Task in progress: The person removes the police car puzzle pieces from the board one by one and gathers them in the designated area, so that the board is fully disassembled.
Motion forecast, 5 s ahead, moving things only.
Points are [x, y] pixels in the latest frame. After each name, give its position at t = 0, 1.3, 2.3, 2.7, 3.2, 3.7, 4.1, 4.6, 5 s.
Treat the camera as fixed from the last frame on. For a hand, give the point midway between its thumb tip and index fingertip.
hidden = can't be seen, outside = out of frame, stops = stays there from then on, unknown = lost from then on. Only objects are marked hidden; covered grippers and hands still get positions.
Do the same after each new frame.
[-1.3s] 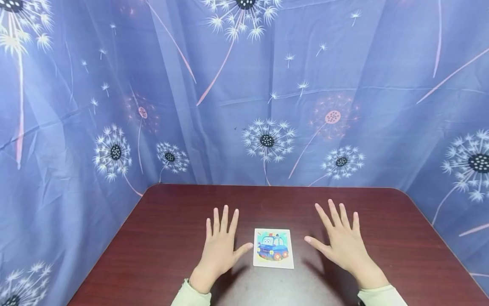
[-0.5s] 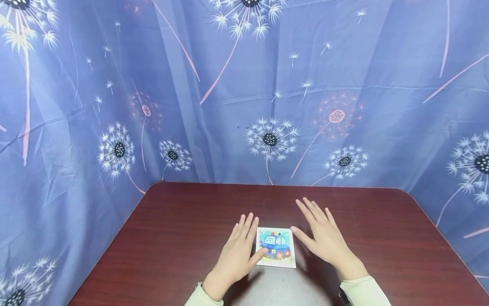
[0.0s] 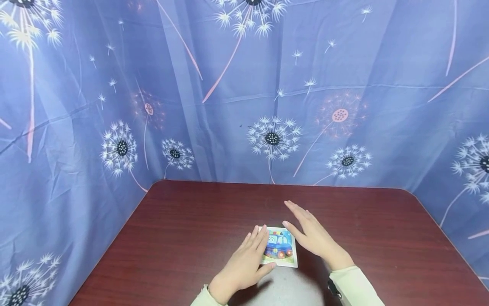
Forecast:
light green corner puzzle piece: [266, 234] [266, 234] [265, 234] [265, 234] [268, 229] [279, 227] [284, 226] [299, 223] [307, 227]
left hand: [275, 247] [293, 267] unknown
right hand: [287, 213] [270, 219] [268, 232] [268, 230] [271, 225] [283, 222] [287, 221] [301, 219] [309, 224]

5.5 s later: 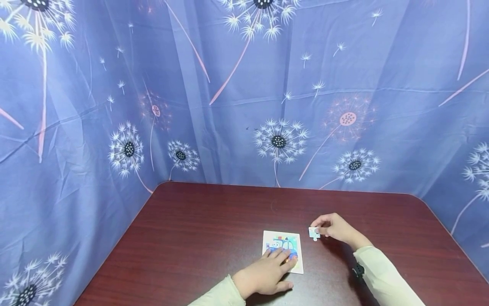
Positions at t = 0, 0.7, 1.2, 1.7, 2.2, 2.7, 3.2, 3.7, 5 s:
puzzle piece with red siren: [282, 239] [282, 239] [282, 239] [282, 239] [282, 239] [281, 237] [281, 238] [281, 237] [317, 225]
right hand: [316, 230] [317, 228] [308, 224] [292, 231] [283, 237] [280, 241] [281, 240] [283, 236] [319, 223]

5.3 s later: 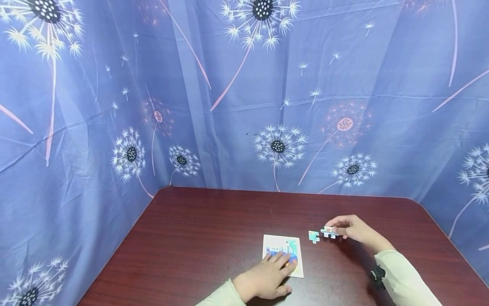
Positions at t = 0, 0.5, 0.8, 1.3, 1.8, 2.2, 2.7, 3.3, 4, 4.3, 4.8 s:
right hand: [330, 229] [332, 233] [333, 233] [333, 235] [330, 231] [315, 227] [295, 234] [292, 247] [293, 248] [293, 242] [292, 241]

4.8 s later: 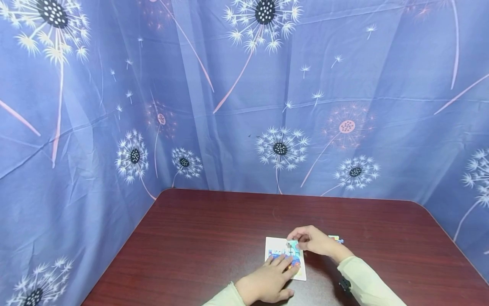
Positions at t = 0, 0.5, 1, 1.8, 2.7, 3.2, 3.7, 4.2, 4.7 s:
turquoise corner puzzle piece: [293, 246] [304, 238] [324, 233] [350, 236] [353, 240] stops
right hand: [295, 243] [305, 235] [326, 229] [352, 233] [357, 237] [357, 238] [355, 234] [335, 227] [298, 230]

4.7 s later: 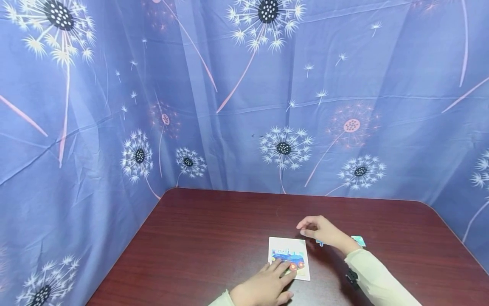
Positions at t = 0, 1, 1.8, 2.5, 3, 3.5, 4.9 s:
blue car-front puzzle piece: [277, 255] [277, 254] [277, 254] [277, 255] [280, 252] [293, 246] [325, 254]
right hand: [302, 230] [281, 251] [279, 254] [279, 252] [280, 247] [294, 238] [326, 250]

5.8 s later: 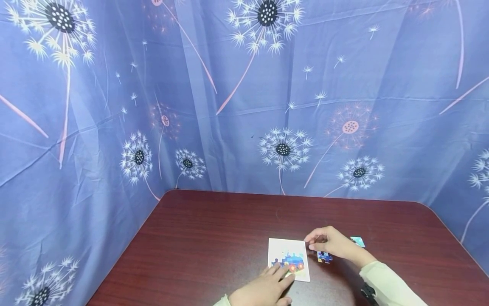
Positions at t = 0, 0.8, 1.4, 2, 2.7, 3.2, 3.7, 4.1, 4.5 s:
blue and white cross-shaped puzzle piece: [289, 258] [289, 258] [288, 258] [288, 256] [294, 252] [317, 245] [339, 251] [344, 256] [345, 257]
right hand: [309, 244] [290, 254] [291, 254] [292, 253] [297, 244] [320, 238] [341, 243] [346, 250] [346, 251]

